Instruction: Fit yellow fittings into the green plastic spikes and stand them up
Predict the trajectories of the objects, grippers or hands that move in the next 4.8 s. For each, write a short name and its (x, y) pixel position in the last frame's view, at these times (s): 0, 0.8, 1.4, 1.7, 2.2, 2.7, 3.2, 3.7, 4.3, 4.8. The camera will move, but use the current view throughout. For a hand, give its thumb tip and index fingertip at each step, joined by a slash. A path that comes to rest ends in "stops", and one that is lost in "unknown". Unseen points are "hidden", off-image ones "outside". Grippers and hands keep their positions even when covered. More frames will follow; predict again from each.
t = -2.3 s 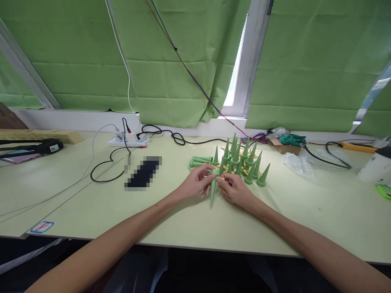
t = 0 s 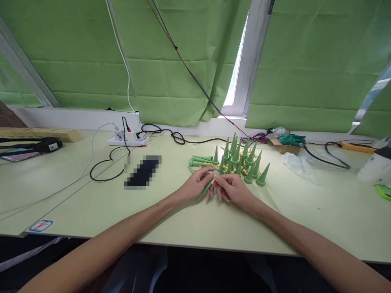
left hand: (219, 173)/(221, 172) (217, 172)/(220, 170) (217, 172)/(218, 170) (214, 170)/(215, 170) (201, 164)/(203, 165) (209, 171)/(205, 176) (208, 169)/(207, 173) (208, 169)/(207, 175) stops
right hand: (214, 175)/(214, 192) (214, 173)/(213, 189) (214, 174)/(215, 188) (216, 176)/(219, 189) (215, 179)/(225, 191) (215, 182)/(221, 191) (215, 182)/(219, 190) stops

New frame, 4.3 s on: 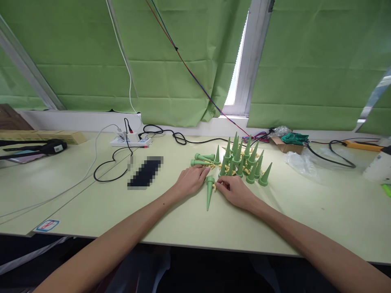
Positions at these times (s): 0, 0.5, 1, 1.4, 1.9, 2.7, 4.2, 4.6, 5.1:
left hand: (210, 168)/(208, 175) (209, 167)/(207, 176) (211, 168)/(207, 172) (211, 165)/(212, 169) (211, 164)/(211, 170) (212, 165)/(209, 175) (212, 166)/(212, 176) (212, 168)/(212, 174) (217, 179)/(224, 173)
right hand: (217, 183)/(218, 191) (217, 183)/(218, 191) (217, 184)/(219, 191) (217, 184)/(218, 191) (217, 184)/(218, 191) (217, 185)/(218, 191) (217, 186)/(217, 192) (217, 184)/(219, 191) (222, 170)/(221, 180)

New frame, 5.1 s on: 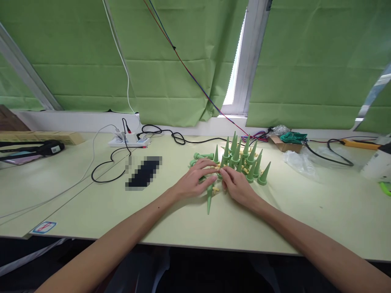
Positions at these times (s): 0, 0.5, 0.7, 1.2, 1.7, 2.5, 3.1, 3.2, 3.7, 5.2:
green plastic spike: (210, 195) (210, 195) (210, 195) (209, 195) (208, 187) (208, 186) stops
yellow valve fitting: (216, 190) (216, 190) (216, 190) (216, 190) (214, 178) (215, 177) (216, 176) (216, 176) (216, 177) (217, 180)
left hand: (215, 178)/(223, 173) (219, 182)/(221, 181) (218, 183)/(218, 181) (216, 183)/(218, 184) (211, 172)/(216, 171) (212, 172)/(217, 172) (215, 174)/(218, 172) (216, 178)/(219, 172) (215, 182)/(219, 171) (218, 183)/(220, 176)
right hand: (221, 170)/(220, 180) (220, 171)/(222, 180) (221, 172)/(224, 179) (221, 174)/(220, 178) (222, 174)/(222, 178) (220, 175)/(219, 179) (220, 174)/(220, 183) (220, 174)/(221, 184) (220, 173)/(224, 185) (219, 172)/(229, 188)

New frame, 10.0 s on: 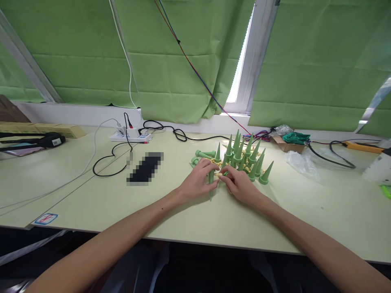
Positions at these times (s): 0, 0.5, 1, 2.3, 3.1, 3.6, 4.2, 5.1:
right hand: (221, 175)/(221, 178) (221, 176)/(219, 177) (220, 175)/(221, 180) (221, 177)/(221, 181) (221, 176)/(221, 180) (221, 177)/(221, 181) (222, 177)/(223, 183) (222, 176)/(226, 186)

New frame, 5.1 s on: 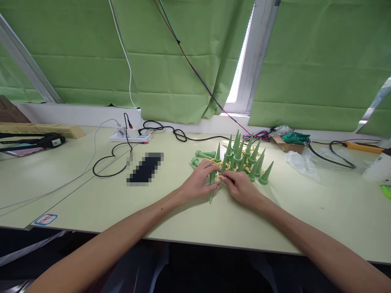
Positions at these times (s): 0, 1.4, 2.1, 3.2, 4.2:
green plastic spike: (212, 182) (211, 182) (211, 182) (216, 185) (216, 190)
left hand: (219, 182)/(222, 174) (219, 181)/(222, 175) (219, 181)/(222, 175) (220, 186)/(224, 176) (218, 190)/(226, 179)

